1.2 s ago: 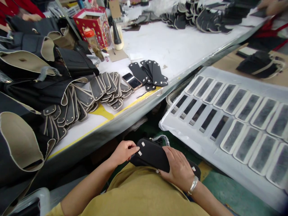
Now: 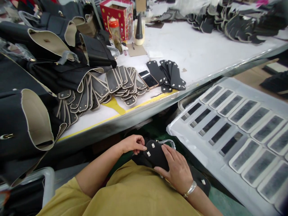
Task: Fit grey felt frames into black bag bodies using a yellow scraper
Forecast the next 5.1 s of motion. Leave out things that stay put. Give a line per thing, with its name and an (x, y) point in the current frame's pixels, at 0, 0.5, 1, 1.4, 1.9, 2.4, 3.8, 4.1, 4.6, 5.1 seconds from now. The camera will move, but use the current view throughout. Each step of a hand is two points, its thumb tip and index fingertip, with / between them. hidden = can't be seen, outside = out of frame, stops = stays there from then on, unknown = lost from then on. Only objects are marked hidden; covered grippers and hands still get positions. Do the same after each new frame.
black bag with studded base: (168, 164) (168, 165) (169, 163) (171, 163) (173, 167) (175, 170) (179, 170) (180, 172) (182, 171) (182, 174)
left hand: (148, 149)/(144, 145) (149, 149)/(145, 145) (152, 146)/(145, 144) (153, 145)/(146, 145) (152, 146)/(151, 143) (162, 174)/(167, 166) (173, 179)/(179, 171) (181, 187)/(189, 180) (184, 187)/(191, 180) (190, 192)/(201, 185)
right hand: (157, 166)/(162, 147) (157, 166)/(155, 152) (156, 167)/(154, 153) (159, 169)/(160, 151) (172, 177)/(178, 158) (178, 184)/(185, 163) (184, 188)/(188, 164) (201, 205)/(212, 177) (206, 207)/(211, 182) (205, 207)/(212, 184)

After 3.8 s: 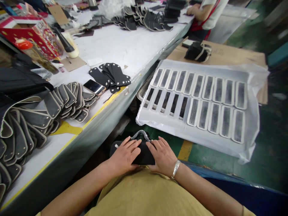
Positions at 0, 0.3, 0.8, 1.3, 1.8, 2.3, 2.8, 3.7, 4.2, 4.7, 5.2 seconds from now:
black bag with studded base: (140, 153) (142, 154) (143, 153) (142, 155) (143, 154) (144, 154) (143, 157) (144, 158) (136, 154) (130, 156) (134, 161)
left hand: (138, 164)/(140, 154) (147, 165)/(149, 156) (149, 164)/(151, 155) (154, 165)/(158, 154) (154, 164)/(167, 153) (156, 163)/(166, 151) (159, 169)/(166, 167) (141, 169)/(141, 140) (116, 153)/(117, 139) (111, 145)/(116, 140) (112, 152)/(116, 140)
right hand: (148, 165)/(146, 143) (163, 170)/(163, 143) (166, 168)/(164, 147) (166, 168)/(164, 148) (170, 159)/(167, 147) (170, 152)/(166, 147) (169, 163)/(164, 147) (158, 170)/(156, 146) (144, 152)/(145, 142) (122, 145)/(123, 140) (117, 153)/(122, 137)

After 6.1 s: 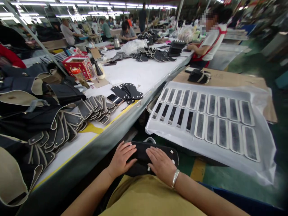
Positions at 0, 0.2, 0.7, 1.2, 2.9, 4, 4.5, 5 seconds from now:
black bag with studded base: (145, 158) (148, 156) (152, 157) (151, 157) (133, 148) hidden hidden (154, 161)
left hand: (134, 158)/(137, 148) (141, 162)/(142, 150) (135, 155)/(136, 146) (133, 147)/(131, 142) (126, 152)/(129, 143) unknown
right hand: (149, 163)/(146, 150) (143, 168)/(143, 150) (172, 163)/(170, 151) (176, 154)/(172, 150) unknown

